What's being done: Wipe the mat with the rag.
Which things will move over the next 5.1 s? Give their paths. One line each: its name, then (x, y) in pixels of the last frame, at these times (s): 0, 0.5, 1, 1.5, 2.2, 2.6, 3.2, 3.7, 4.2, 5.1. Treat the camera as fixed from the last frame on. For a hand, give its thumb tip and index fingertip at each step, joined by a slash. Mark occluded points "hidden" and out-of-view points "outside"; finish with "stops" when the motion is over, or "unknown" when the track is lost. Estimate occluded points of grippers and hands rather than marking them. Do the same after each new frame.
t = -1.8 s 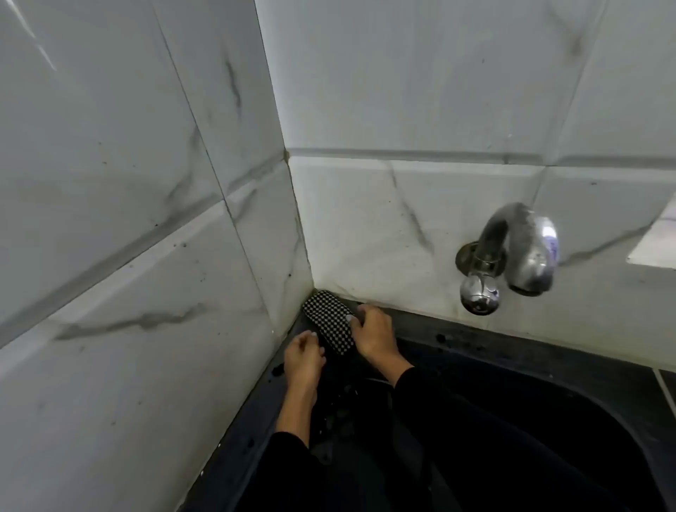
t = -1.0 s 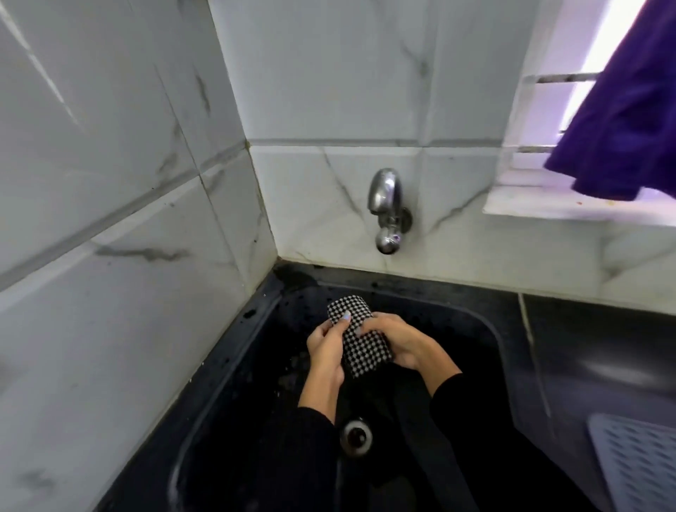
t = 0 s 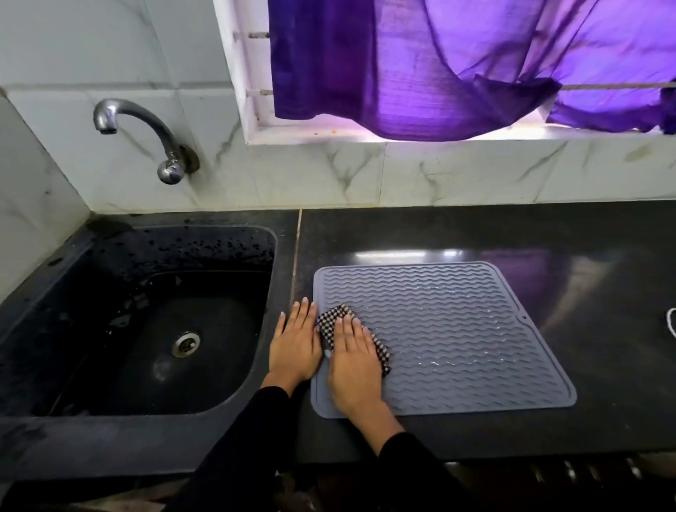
black and white checkered rag: (352, 338) (366, 323) (352, 317) (375, 293) (364, 291) (379, 292) (417, 268) (385, 284) (386, 303) (421, 304)
left hand: (314, 324)/(311, 298) (317, 324)/(311, 299) (315, 325)/(310, 299) (315, 299)/(306, 281) stops
right hand: (333, 345)/(343, 313) (369, 303)/(361, 303) (332, 323)/(350, 298) (380, 281)/(372, 284) (366, 289)/(363, 286) (366, 299)/(373, 279) (415, 263)/(415, 257) (383, 289)/(383, 272) (369, 308)/(378, 284) (401, 303)/(413, 284)

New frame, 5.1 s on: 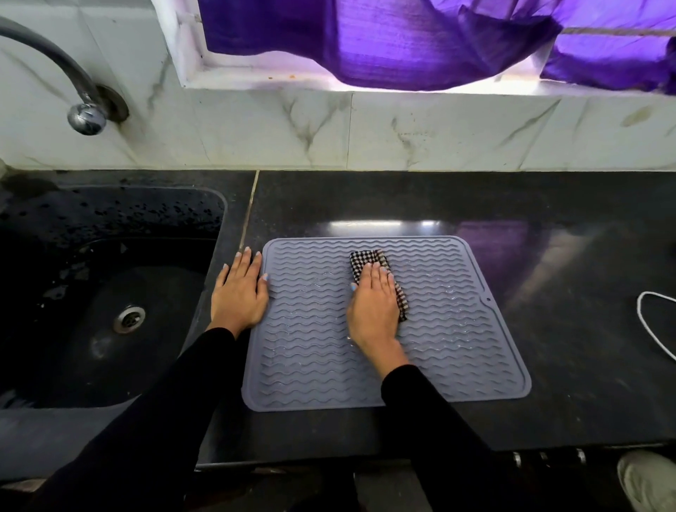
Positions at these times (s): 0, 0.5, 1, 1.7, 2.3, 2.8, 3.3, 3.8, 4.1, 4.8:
black and white checkered rag: (377, 283) (430, 240) (391, 260) (425, 272) (453, 270) (474, 285) (457, 305) (465, 294) (416, 310) (378, 310)
left hand: (262, 274)/(255, 251) (265, 274)/(255, 251) (264, 274)/(255, 252) (263, 273)/(257, 250) (263, 274)/(256, 253) (263, 273)/(257, 254) (260, 282)/(258, 259) (265, 284)/(257, 260) (264, 286)/(255, 262) (265, 291)/(254, 265)
right hand: (356, 282)/(372, 260) (439, 234)/(428, 237) (385, 269)/(392, 247) (405, 269)/(426, 248) (450, 273)/(460, 258) (479, 272)/(478, 262) (434, 302)/(464, 280) (465, 282)/(468, 272) (393, 311)/(414, 281) (359, 307)/(378, 279)

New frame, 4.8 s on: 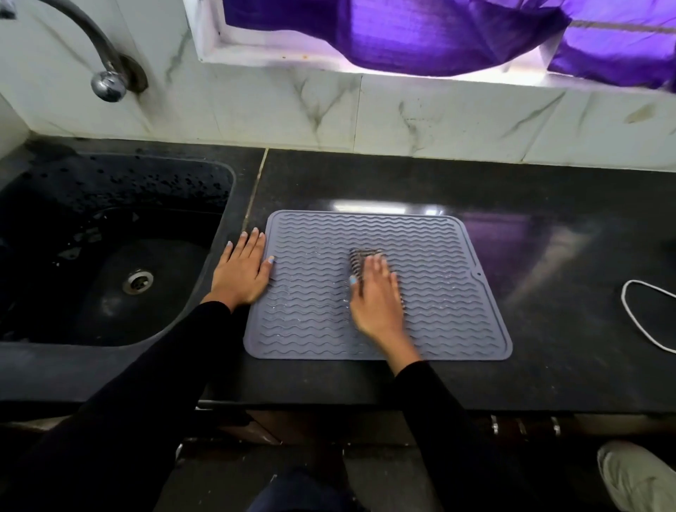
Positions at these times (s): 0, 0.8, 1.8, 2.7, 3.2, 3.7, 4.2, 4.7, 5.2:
black and white checkered rag: (372, 279) (392, 244) (327, 266) (311, 279) (310, 263) (295, 295) (274, 305) (272, 284) (272, 314)
left hand: (267, 257)/(259, 233) (268, 255)/(259, 231) (265, 255)/(258, 233) (263, 255)/(257, 234) (258, 265)/(257, 240) (254, 272)/(254, 248) (248, 286)/(251, 258) (245, 285)/(250, 258) (237, 287)/(244, 260)
right hand: (355, 274)/(374, 250) (396, 240)/(399, 229) (311, 268)/(323, 243) (293, 286)/(305, 253) (315, 265)/(314, 248) (270, 308)/(280, 271) (246, 312)/(265, 276) (276, 291)/(277, 267) (246, 336)/(263, 293)

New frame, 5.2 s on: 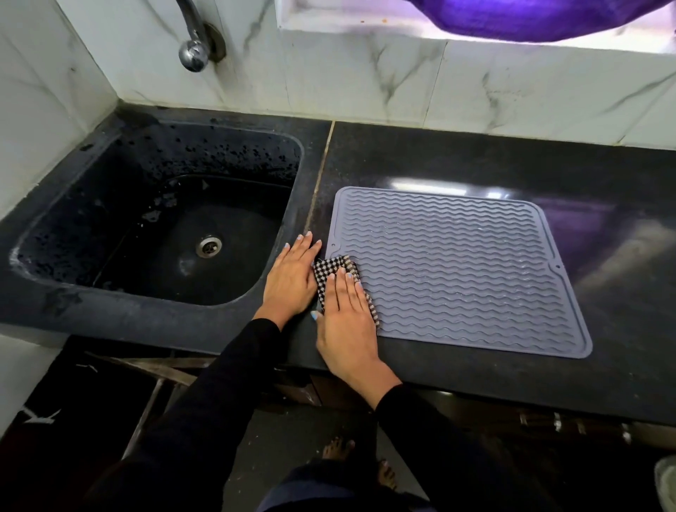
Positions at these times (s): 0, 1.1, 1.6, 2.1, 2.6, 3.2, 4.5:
black and white checkered rag: (344, 290) (377, 283) (358, 302) (355, 279) (358, 290) (404, 274) (459, 259)
left hand: (309, 261)/(316, 235) (310, 261)/(316, 236) (310, 261)/(316, 235) (316, 247)/(321, 225) (332, 243)/(324, 219) (332, 241)/(322, 217) (333, 240)/(318, 217)
right hand: (319, 308)/(336, 270) (391, 266)/(378, 259) (346, 337)/(346, 303) (363, 292)/(352, 277) (362, 300)/(349, 280) (395, 285)/(392, 258) (456, 271)/(459, 242)

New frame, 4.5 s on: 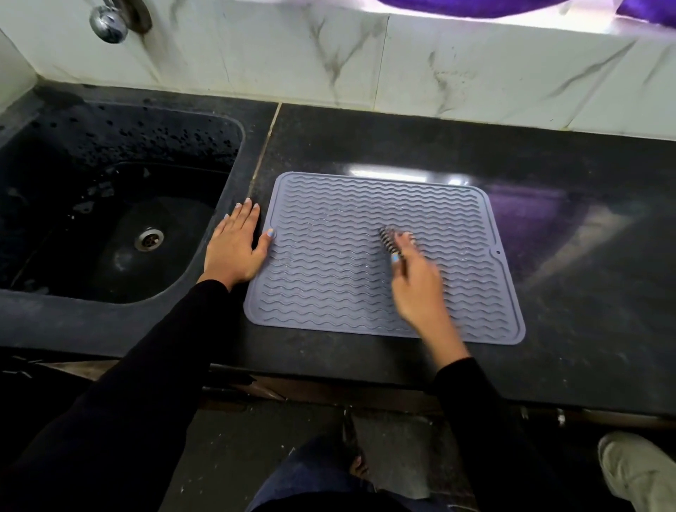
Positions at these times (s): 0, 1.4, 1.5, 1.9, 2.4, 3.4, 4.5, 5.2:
black and white checkered rag: (394, 247) (433, 251) (460, 256) (454, 252) (483, 245) (447, 237) (445, 219) (439, 212)
left hand: (269, 229)/(254, 204) (271, 230)/(253, 206) (271, 230)/(253, 206) (271, 230)/(253, 206) (272, 208)/(259, 189) (273, 206)/(267, 184) (277, 197)/(276, 175) (277, 197)/(276, 174)
right hand: (391, 259)/(395, 228) (432, 253)/(434, 235) (474, 242)/(468, 235) (434, 254)/(459, 230) (490, 226)/(484, 229) (429, 232)/(451, 218) (430, 213)/(447, 196) (420, 206)/(441, 185)

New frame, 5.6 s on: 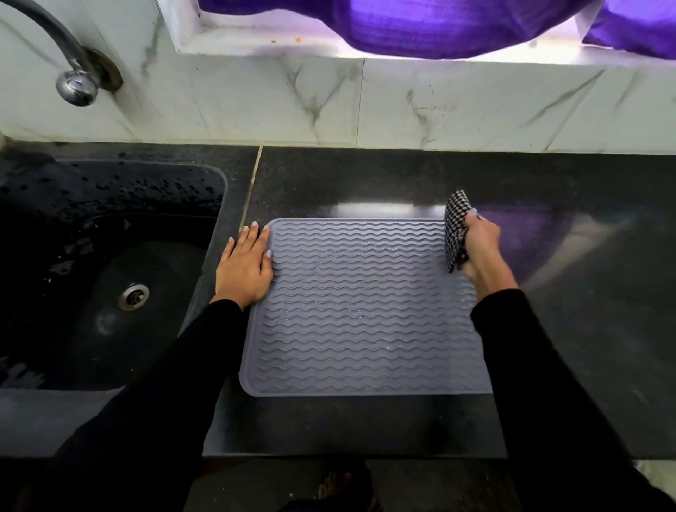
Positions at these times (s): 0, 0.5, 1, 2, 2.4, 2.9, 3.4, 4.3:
black and white checkered rag: (457, 230) (378, 249) (350, 230) (320, 264) (344, 252) (339, 275) (365, 257) (391, 253)
right hand: (467, 214)/(453, 212) (361, 252)/(379, 226) (349, 233)/(352, 219) (303, 273)/(314, 242) (354, 238)/(350, 230) (320, 277)/(333, 247) (368, 244)/(367, 236) (396, 257)/(387, 258)

